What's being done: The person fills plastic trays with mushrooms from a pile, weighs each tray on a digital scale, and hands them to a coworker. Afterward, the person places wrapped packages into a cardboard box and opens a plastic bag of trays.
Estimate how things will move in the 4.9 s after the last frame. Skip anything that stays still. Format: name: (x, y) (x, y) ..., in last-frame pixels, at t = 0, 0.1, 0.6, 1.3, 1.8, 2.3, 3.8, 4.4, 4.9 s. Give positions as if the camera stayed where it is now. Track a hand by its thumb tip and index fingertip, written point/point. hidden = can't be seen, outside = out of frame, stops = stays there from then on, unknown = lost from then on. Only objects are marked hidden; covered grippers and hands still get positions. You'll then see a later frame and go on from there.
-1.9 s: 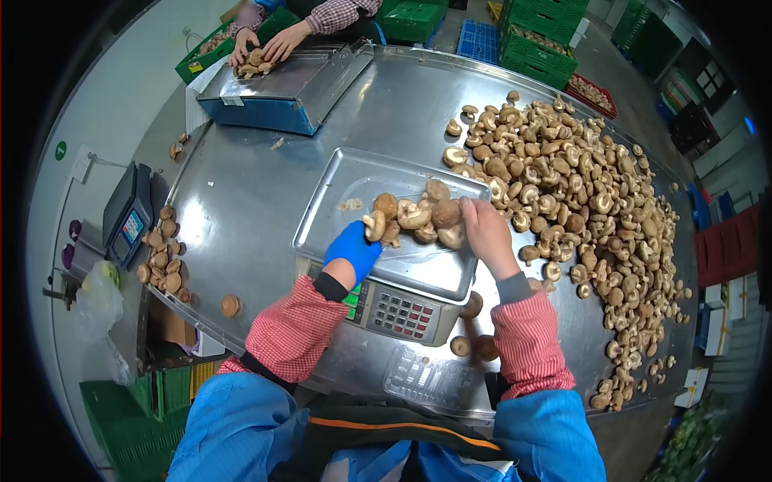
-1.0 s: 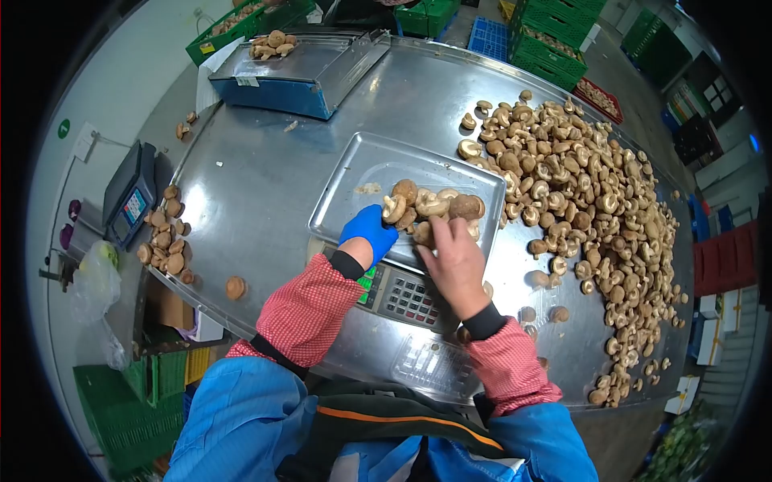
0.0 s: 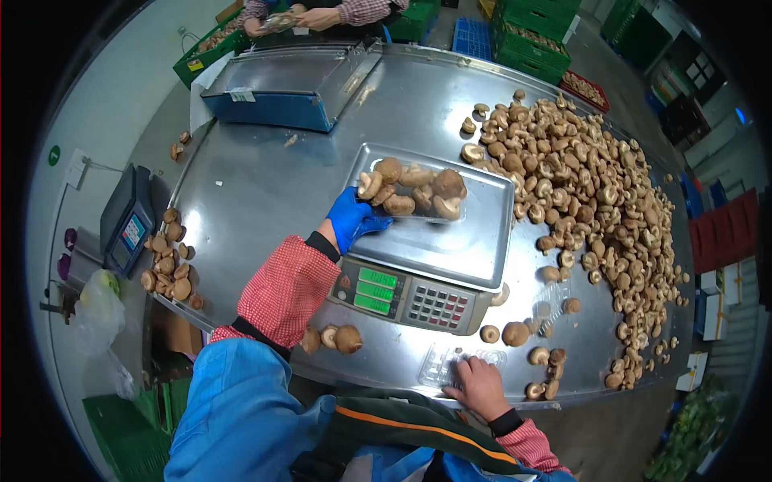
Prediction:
clear plastic tray: (413, 193) (397, 163) (311, 79) (325, 69) stops
clear plastic tray: (543, 308) (543, 308) (543, 308) (543, 308) (543, 308) (543, 308) (543, 308) (558, 313) (600, 363)
clear plastic tray: (456, 366) (456, 366) (456, 366) (456, 366) (486, 374) (490, 375) (442, 377) (457, 369) (457, 369)
small brown mushroom: hidden hidden hidden (328, 134) (328, 134) (220, 284) hidden hidden hidden
left hand: (378, 210)/(383, 192) (360, 189)/(367, 167) (294, 94)/(292, 90) (436, 277)/(442, 263) (481, 343)/(479, 339) (240, 276)/(223, 259) (347, 115)/(355, 106) (563, 310)/(566, 292) (536, 392)/(549, 405)
right hand: (450, 389)/(462, 368) (451, 388)/(463, 364) (466, 365)/(496, 337) (481, 363)/(497, 345) (524, 356)/(532, 364) (504, 361)/(512, 368) (474, 363)/(488, 365) (591, 321)/(578, 321) (615, 361)/(615, 357)

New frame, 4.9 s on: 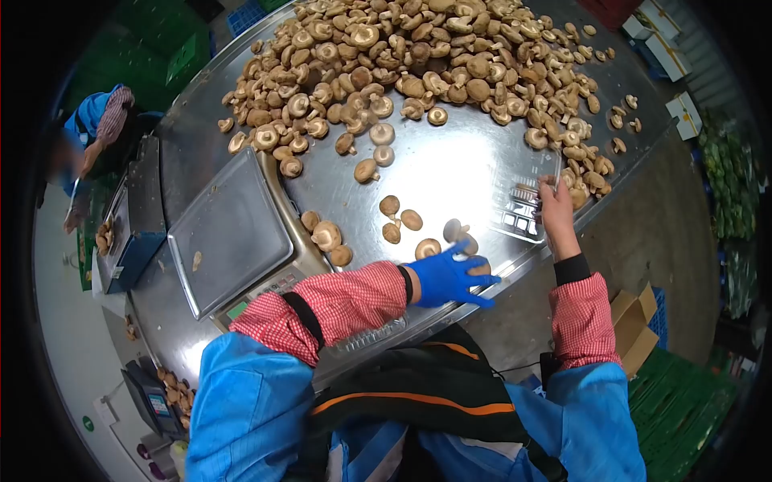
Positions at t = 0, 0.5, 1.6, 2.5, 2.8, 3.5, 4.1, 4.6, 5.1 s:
clear plastic tray: (530, 198) (530, 207) (410, 143) (265, 223) (239, 225) (216, 240) (216, 244) (216, 244) (207, 256)
large round brown mushroom: hidden hidden hidden (243, 210) (243, 210) (243, 210) (243, 210) (243, 210) (251, 236)
large pale stemmed mushroom: hidden hidden hidden hidden hidden (344, 228) (219, 225) (219, 224) (223, 235)
left hand: (462, 290)/(489, 294) (387, 274)/(388, 197) (400, 138)/(358, 106) (235, 204)/(244, 188) (216, 218)/(211, 192) (195, 258)/(165, 233) (181, 298)/(171, 279) (221, 281)/(219, 290) (210, 276)/(208, 270)
right hand: (544, 183)/(542, 179) (546, 216)/(551, 209) (429, 119)/(415, 122) (289, 214)/(296, 212) (326, 196)/(324, 176) (330, 229)/(335, 206) (208, 241)/(203, 211) (358, 348)/(349, 329) (360, 320)/(355, 300)

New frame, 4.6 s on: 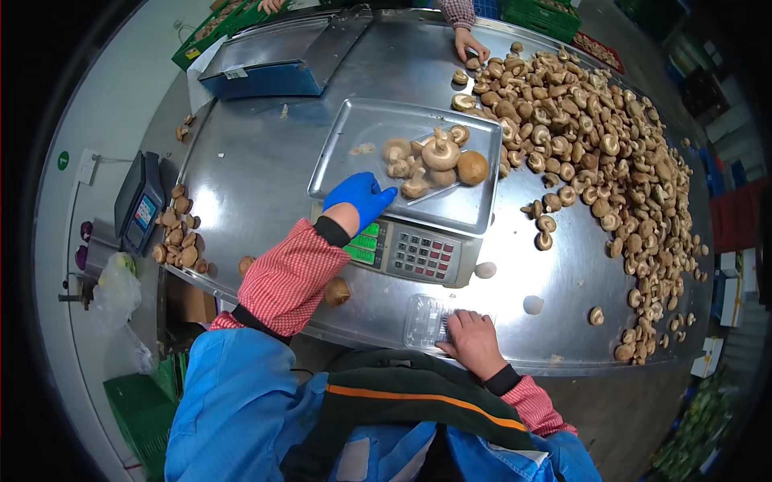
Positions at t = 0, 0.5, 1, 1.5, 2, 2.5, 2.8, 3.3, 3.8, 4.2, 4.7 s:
clear plastic tray: (428, 165) (416, 166) (333, 96) (281, 25) stops
clear plastic tray: (444, 325) (444, 325) (444, 325) (444, 325) (485, 324) (484, 325) (483, 324) (482, 324) (484, 325) (482, 327) (560, 330)
large round brown mushroom: (472, 167) (449, 189) (379, 104) (312, 51) hidden hidden hidden hidden hidden hidden hidden
large pale stemmed mushroom: (440, 153) (425, 161) (348, 90) hidden hidden hidden hidden hidden hidden hidden hidden
left hand: (392, 193)/(371, 196) (373, 175)/(373, 169) (311, 127)/(314, 121) (274, 75)/(289, 76) (481, 298)/(493, 284) (485, 296)/(493, 294) (485, 297)/(492, 294) (487, 298)/(490, 295) (490, 299)/(489, 296) (490, 300)/(491, 296) (525, 244)/(524, 229)
right hand: (444, 344)/(455, 325) (462, 324)/(473, 307) (440, 350)/(452, 323) (452, 348)/(462, 325) (473, 350)/(477, 347) (476, 351)/(481, 349) (478, 351)/(483, 347) (480, 351)/(480, 348) (470, 353)/(473, 351) (468, 353)/(471, 350) (572, 326)/(580, 328)

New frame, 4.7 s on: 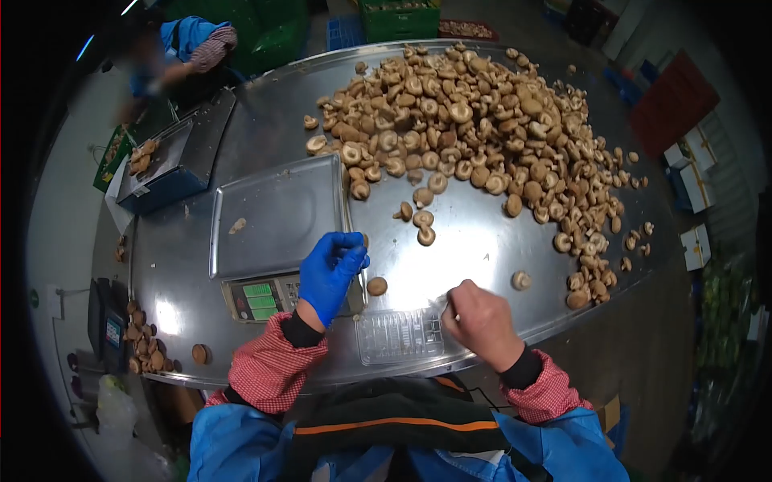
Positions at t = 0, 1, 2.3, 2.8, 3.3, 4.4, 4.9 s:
clear plastic tray: (444, 316) (502, 255) (495, 193) (467, 227) (383, 221) (269, 216) (269, 216)
left hand: (360, 253)/(361, 239) (412, 249)/(399, 188) (487, 205)/(465, 154) (453, 208)/(428, 163) (382, 185)/(372, 161) (203, 221)/(213, 212) (231, 247)/(229, 251)
right hand: (452, 308)/(459, 307) (490, 268)/(496, 236) (507, 181)/(503, 176) (503, 222)/(492, 217) (425, 215)/(417, 208) (258, 167)/(272, 165) (325, 193)/(333, 185)

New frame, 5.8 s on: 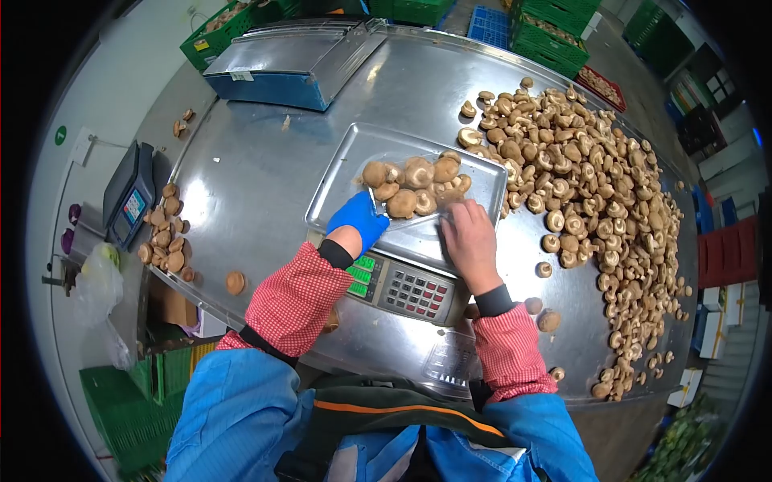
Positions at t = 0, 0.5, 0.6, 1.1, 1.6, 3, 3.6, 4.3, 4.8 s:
clear plastic tray: (416, 189) (404, 179) (394, 165) (309, 62) (312, 51) stops
clear plastic tray: (456, 364) (456, 364) (456, 364) (461, 370) (521, 331) (541, 333) stops
left hand: (385, 219)/(369, 208) (357, 191)/(359, 186) (351, 183)/(356, 178) (298, 90)/(285, 98) (395, 129)/(416, 142) (542, 372)/(550, 307) unknown
right hand: (449, 222)/(454, 211) (466, 368)/(491, 337) (464, 361)/(487, 329) (483, 353)/(494, 353) (559, 314)/(548, 321) (563, 360)/(557, 354) stops

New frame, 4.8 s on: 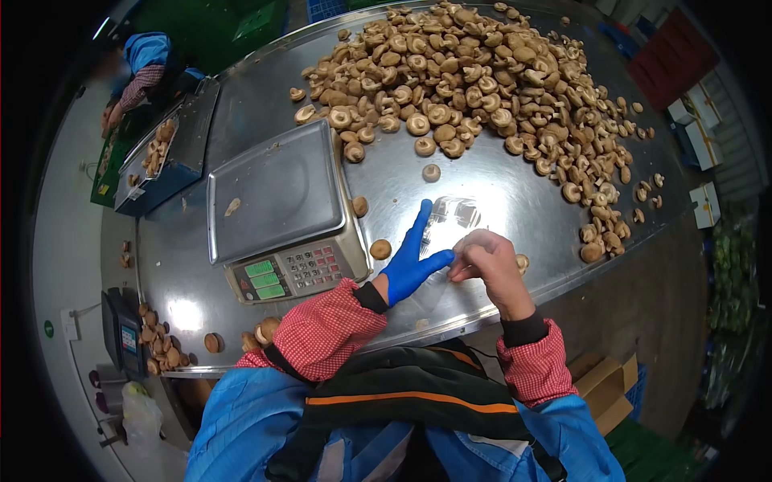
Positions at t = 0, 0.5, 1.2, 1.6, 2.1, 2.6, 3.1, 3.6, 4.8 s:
clear plastic tray: (452, 229) (516, 255) (515, 219) (487, 132) (477, 145) (461, 180) (311, 184) (270, 188) (271, 191)
left hand: (451, 258)/(424, 202) (399, 202)/(380, 159) (438, 168)/(405, 130) (434, 150)/(422, 93) (484, 159)/(456, 107) (416, 127)/(400, 121) (305, 138)/(303, 133) (262, 161)/(255, 143) (297, 316)/(284, 292)
right hand: (468, 251)/(457, 249) (526, 267)/(532, 268) (521, 201)/(519, 198) (494, 128)/(499, 126) (486, 136)/(476, 131) (478, 174)/(474, 163) (336, 183)/(338, 182) (295, 186)/(290, 167) (376, 246)/(383, 229)

